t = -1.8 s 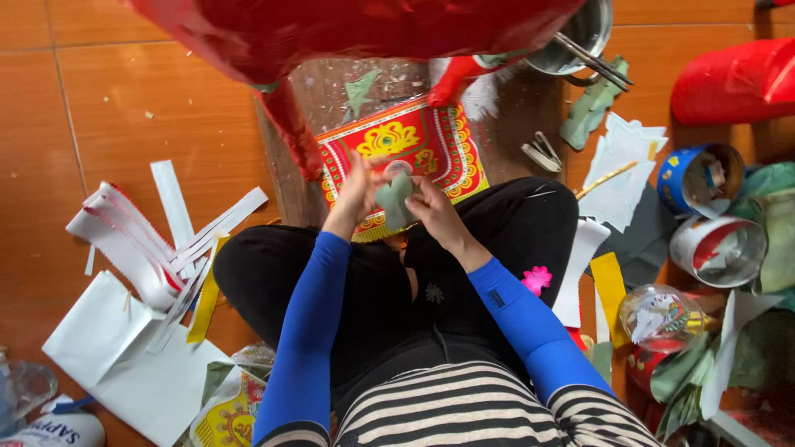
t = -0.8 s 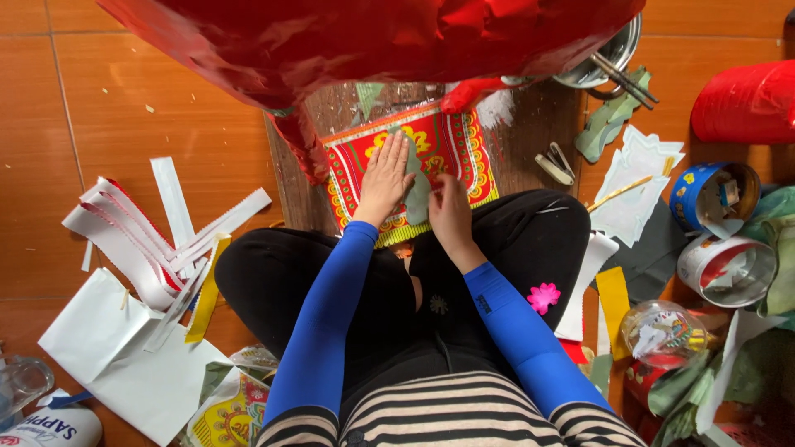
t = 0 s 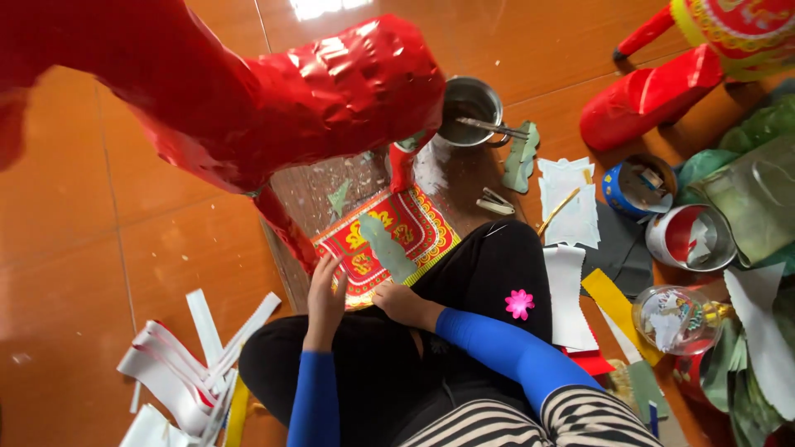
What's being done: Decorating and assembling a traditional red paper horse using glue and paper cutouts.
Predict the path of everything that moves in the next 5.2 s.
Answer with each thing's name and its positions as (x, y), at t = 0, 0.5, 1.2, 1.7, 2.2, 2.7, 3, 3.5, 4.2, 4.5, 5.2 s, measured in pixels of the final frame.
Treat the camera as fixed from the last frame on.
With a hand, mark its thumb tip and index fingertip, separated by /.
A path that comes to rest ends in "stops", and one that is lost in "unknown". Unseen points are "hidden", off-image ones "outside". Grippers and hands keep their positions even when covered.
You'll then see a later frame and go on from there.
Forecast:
green scalloped paper cutout: (388, 246) (384, 257) (389, 242) (388, 314) (379, 232) (375, 213) (368, 210) (379, 239) (369, 195) (368, 194) (370, 201)
red and yellow patterned saddle sheet: (390, 246) (384, 257) (376, 255) (374, 305) (372, 235) (365, 218) (357, 218) (363, 243) (359, 199) (359, 198) (375, 185)
left hand: (347, 275)/(344, 255) (322, 282)/(321, 277) (306, 258)/(317, 263) (333, 285)/(337, 274) (263, 247)/(265, 238) (254, 221)/(260, 221) (252, 216)/(255, 216) (234, 215)/(236, 214) (253, 209)/(248, 214) (248, 207)/(243, 213) (374, 116)/(376, 92)
right hand: (376, 303)/(376, 301) (369, 305)/(378, 294) (373, 277)/(363, 281) (363, 289)/(348, 254) (443, 178)/(445, 165) (456, 143)/(455, 141) (452, 150)/(453, 145) (452, 168)/(452, 150) (443, 129)/(449, 136) stops

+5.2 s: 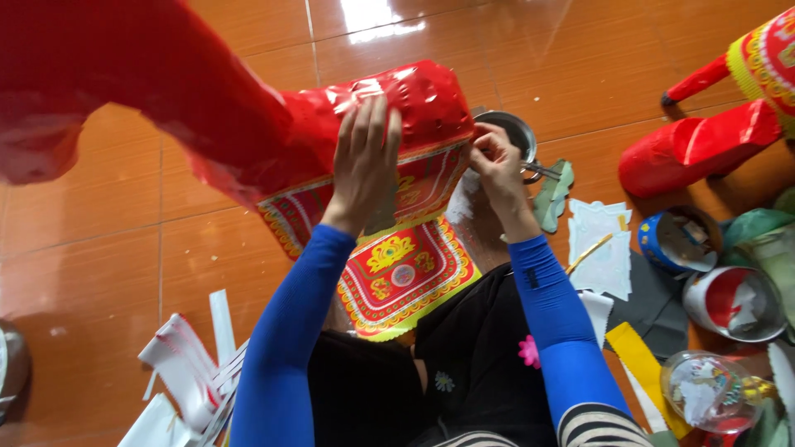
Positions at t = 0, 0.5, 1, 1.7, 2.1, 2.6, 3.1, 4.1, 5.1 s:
red and yellow patterned saddle sheet: (391, 196) (393, 190) (394, 192) (393, 190) (392, 190) (388, 191) (377, 204) (371, 211) (371, 211)
left hand: (393, 131)/(397, 108) (410, 116)/(379, 92) (405, 116)/(375, 94) (405, 114)/(375, 94) (404, 113)/(375, 92) (414, 120)/(381, 83) (383, 127)/(379, 86) (275, 197)/(160, 142) (303, 267)/(292, 258)
right hand: (463, 149)/(467, 153) (465, 136)/(472, 132) (461, 133)/(468, 134) (459, 130)/(471, 129) (461, 125)/(475, 121) (457, 127)/(471, 117) (460, 129)/(474, 113) (324, 180)/(304, 103) (467, 214)/(478, 185)

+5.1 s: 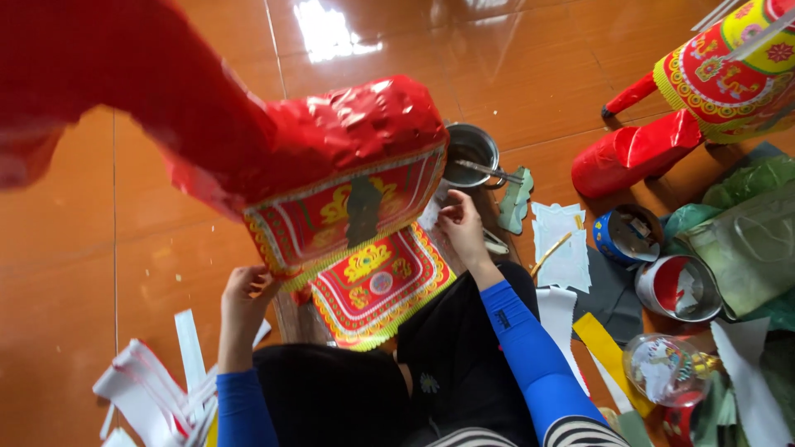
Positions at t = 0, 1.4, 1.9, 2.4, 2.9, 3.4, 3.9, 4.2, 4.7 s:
long white paper strip: hidden outside outside outside outside (238, 371) (132, 220) (151, 218) (131, 194)
left hand: (281, 279)/(269, 271) (206, 406)/(203, 408) outside unknown
right hand: (439, 218)/(448, 191) outside outside outside (301, 396)/(297, 389) (242, 279)/(242, 274) (128, 78)/(151, 77) (127, 75)/(144, 75) (100, 53)/outside

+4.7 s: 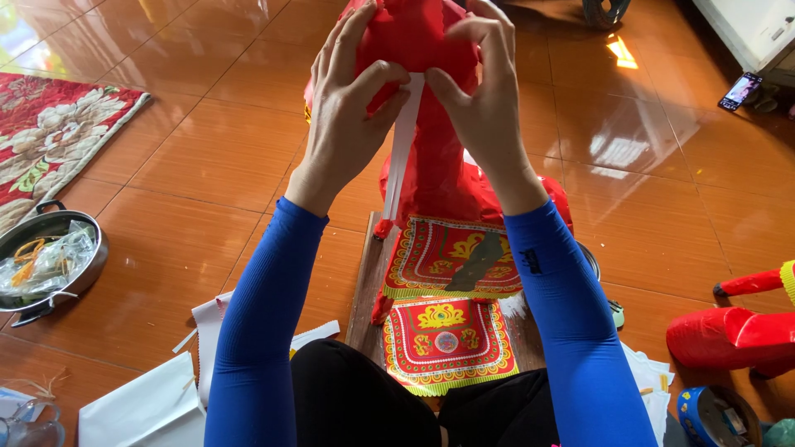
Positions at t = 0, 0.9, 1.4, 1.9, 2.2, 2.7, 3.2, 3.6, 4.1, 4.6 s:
long white paper strip: (402, 147) (433, 202) stops
small printed paper cutout: hidden hidden hidden hidden outside (585, 424) (477, 406) (497, 343) (514, 319) (532, 292)
left hand: (409, 92)/(404, 84) (353, 258)/(352, 250) (343, 290)/(343, 291) (347, 300)/(351, 300) (353, 305)/(356, 303) (434, 378)/(444, 350) (470, 414)/(478, 404) (440, 368)/(440, 365) (431, 363)/(432, 357) (468, 326)/(472, 307)
right hand: (416, 72)/(444, 40) (582, 351)/(583, 346) outside outside outside (588, 444)/(586, 432) (477, 413)/(474, 417) (510, 344)/(512, 340) (514, 263)/(518, 266) (546, 296)/(547, 291)

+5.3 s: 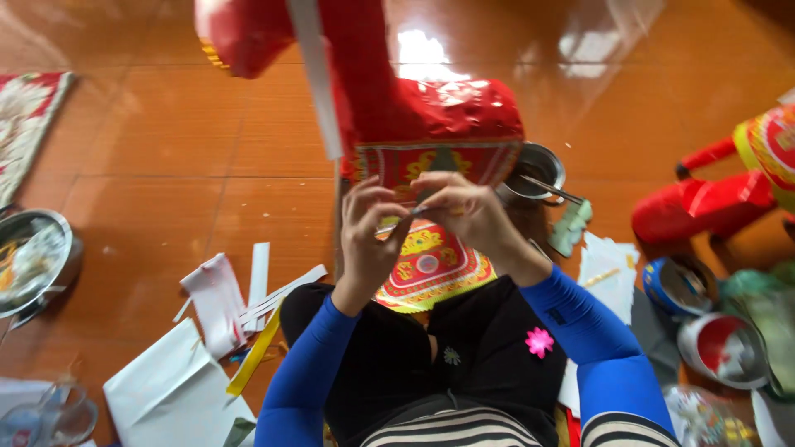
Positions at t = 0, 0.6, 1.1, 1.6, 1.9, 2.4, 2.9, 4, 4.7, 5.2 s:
small printed paper cutout: (411, 211) outside hidden hidden hidden hidden hidden hidden hidden hidden
yellow paper strip with white back: (255, 354) (255, 354) (255, 354) (255, 354) (255, 354) (197, 362) (232, 290) (429, 243) (428, 232) (413, 240)
thin wooden glue brush: (550, 189) (550, 189) (550, 189) (550, 189) (550, 189) (550, 189) (550, 189) (556, 180) (525, 187) (537, 219)
right hand: (418, 219)/(416, 209) outside unknown

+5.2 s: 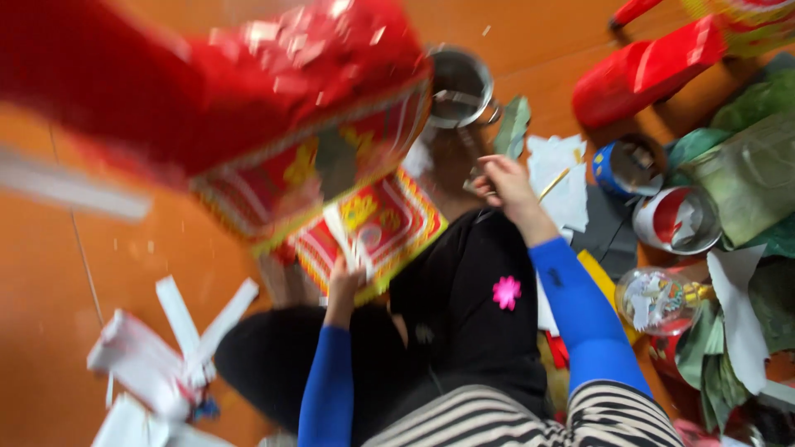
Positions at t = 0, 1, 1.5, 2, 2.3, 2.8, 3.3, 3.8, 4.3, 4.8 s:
thin wooden glue brush: (477, 168) (362, 236) (383, 281) (399, 258) (358, 207) (337, 207) (343, 243) (345, 244) (348, 247) (359, 264)
left hand: (372, 266)/(359, 257) (367, 265)/(359, 257) (361, 264)/(357, 252) (361, 259)/(353, 252) (348, 250)/(356, 257) (348, 250)/(353, 254) (352, 255)/(357, 254) (352, 259)/(351, 255) (362, 255)/(359, 255) (361, 256)/(359, 252)
right hand: (486, 168)/(480, 158) (386, 245)/(378, 238) (417, 295)/(403, 285) (418, 268)/(405, 258) (374, 221)/(365, 209) (360, 225)/(346, 212) (375, 258)/(359, 247) (383, 262)/(366, 252) (382, 265)/(367, 250) (403, 286)/(381, 263)

